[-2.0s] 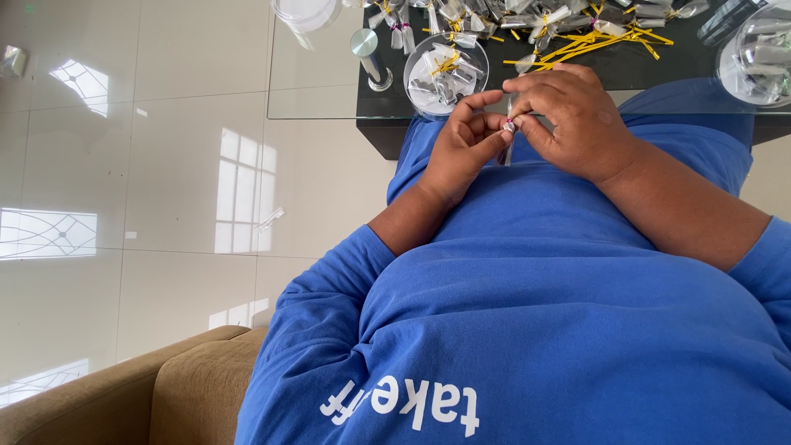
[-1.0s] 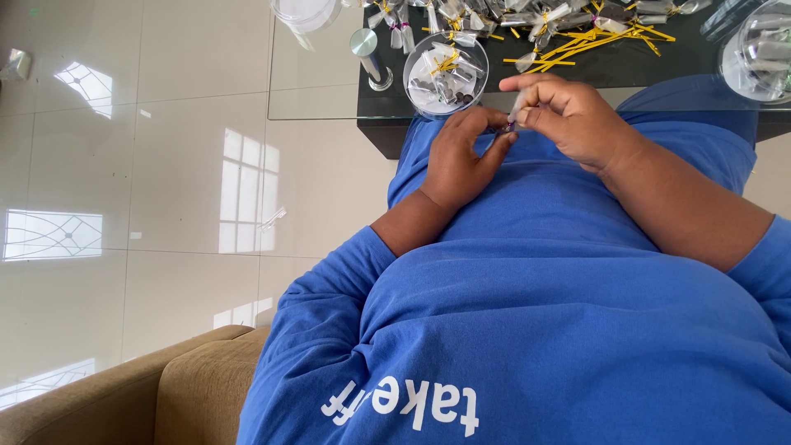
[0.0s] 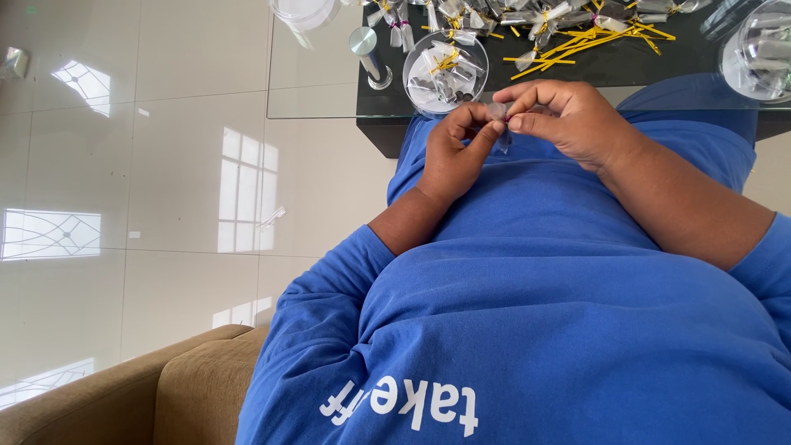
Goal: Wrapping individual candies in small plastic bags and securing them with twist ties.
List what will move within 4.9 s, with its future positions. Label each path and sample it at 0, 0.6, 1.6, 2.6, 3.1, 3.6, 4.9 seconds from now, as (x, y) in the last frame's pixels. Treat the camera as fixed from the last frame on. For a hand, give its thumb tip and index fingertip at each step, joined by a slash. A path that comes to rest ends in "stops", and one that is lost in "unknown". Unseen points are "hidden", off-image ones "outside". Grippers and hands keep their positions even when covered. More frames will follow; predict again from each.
clear candy bag with purple twist tie: (502, 126) (506, 126) (507, 120) hidden hidden hidden (616, 61)
clear candy bag with yellow twist tie: hidden hidden hidden hidden hidden (494, 27) (478, 115)
left hand: (501, 124)/(498, 121) (505, 128)/(506, 124) (498, 121)/(500, 105) (486, 155)/(506, 160) (480, 155)/(499, 158) (487, 121)/(491, 90) (499, 121)/(498, 120)
right hand: (512, 124)/(510, 120) (515, 125)/(517, 127) (519, 110)/(515, 110) (613, 36)/(616, 12) (568, 21)/(572, 12) (531, 44)/(531, 39) (501, 107)/(509, 111)

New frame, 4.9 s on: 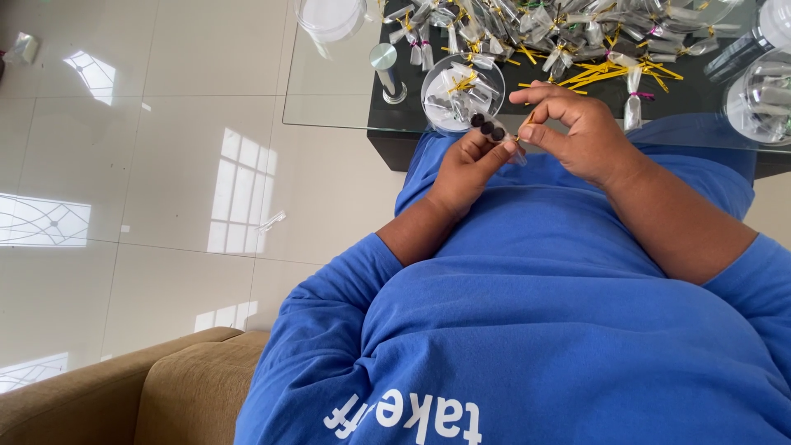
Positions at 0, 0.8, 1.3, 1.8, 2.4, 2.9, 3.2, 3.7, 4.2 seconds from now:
clear candy bag with yellow twist tie: (497, 136) (511, 141) (514, 141) (504, 133) (508, 123) (474, 90) (480, 96) (464, 73) (464, 73)
left hand: (517, 144)/(515, 142) (522, 155)/(520, 161) (519, 151)/(514, 158) (514, 145)/(511, 151) (507, 136)/(507, 145) (464, 102)/(457, 96) (462, 115)/(456, 98) (481, 135)/(466, 95) (466, 144)/(439, 90)
right hand: (521, 131)/(528, 135) (526, 120)/(532, 127) (526, 137)/(527, 133) (560, 111)/(554, 116) (545, 121)/(531, 115) (543, 122)/(532, 113) (542, 123)/(531, 115) (545, 124)/(537, 119) (549, 121)/(538, 113)

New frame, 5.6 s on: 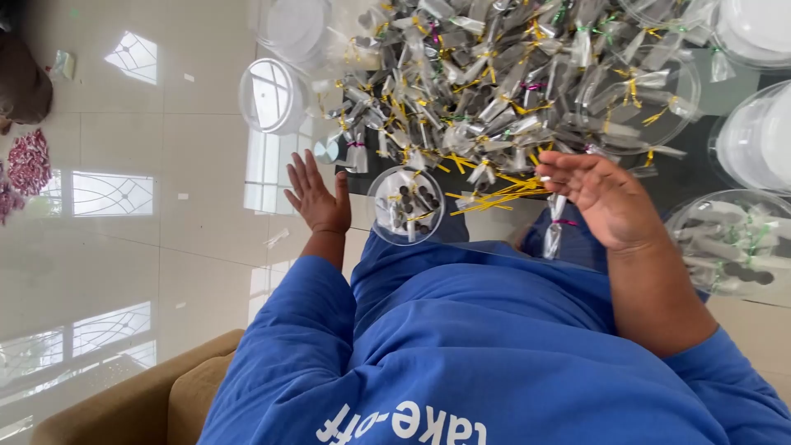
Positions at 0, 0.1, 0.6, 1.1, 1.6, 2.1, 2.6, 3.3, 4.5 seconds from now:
clear candy bag with yellow twist tie: hidden hidden hidden hidden (560, 57) (565, 57) (506, 189) (506, 207) (508, 212)
left hand: (341, 174)/(306, 153) (339, 171)/(301, 149) (331, 179)/(295, 163) (394, 197)/(350, 177) (413, 195)/(371, 172) (393, 164)/(359, 136) (505, 203)/(501, 185) (507, 207)/(506, 205) (512, 208)/(512, 208)
right hand: (586, 178)/(558, 164) (575, 184)/(551, 169) (547, 169)/(532, 156) (556, 83)/(552, 63) (541, 65)/(556, 48) (573, 60)/(572, 58) (513, 183)/(514, 177) (518, 202)/(520, 199) (519, 202)/(519, 202)

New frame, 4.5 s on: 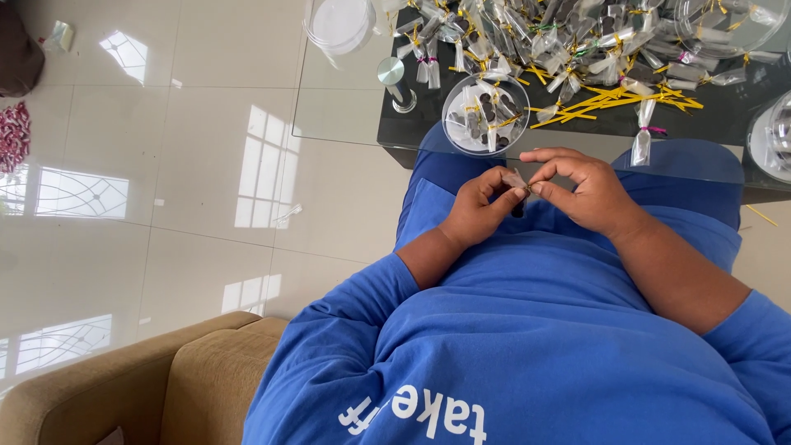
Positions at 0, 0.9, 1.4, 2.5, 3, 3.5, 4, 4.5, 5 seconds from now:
clear candy bag with yellow twist tie: (518, 193) (486, 143) (491, 98) hidden hidden hidden hidden hidden hidden
clear candy bag with yellow twist tie: hidden hidden hidden (619, 62) (624, 57) (532, 170) (518, 182) (517, 184) (504, 166)
left hand: (523, 188)/(523, 187) (498, 147)/(498, 142) (488, 100)/(490, 82) (513, 160)/(512, 105) (514, 162)/(513, 103) (533, 170)/(530, 180) (522, 174)/(525, 189) (521, 178)/(526, 185) (512, 170)/(513, 170)
right hand: (531, 183)/(531, 182) (539, 170)/(536, 164) (548, 171)/(540, 164) (620, 57)/(628, 43) (622, 55)/(627, 59) (535, 158)/(538, 154) (522, 171)/(524, 166) (526, 177)/(530, 168) (531, 163)/(531, 156)

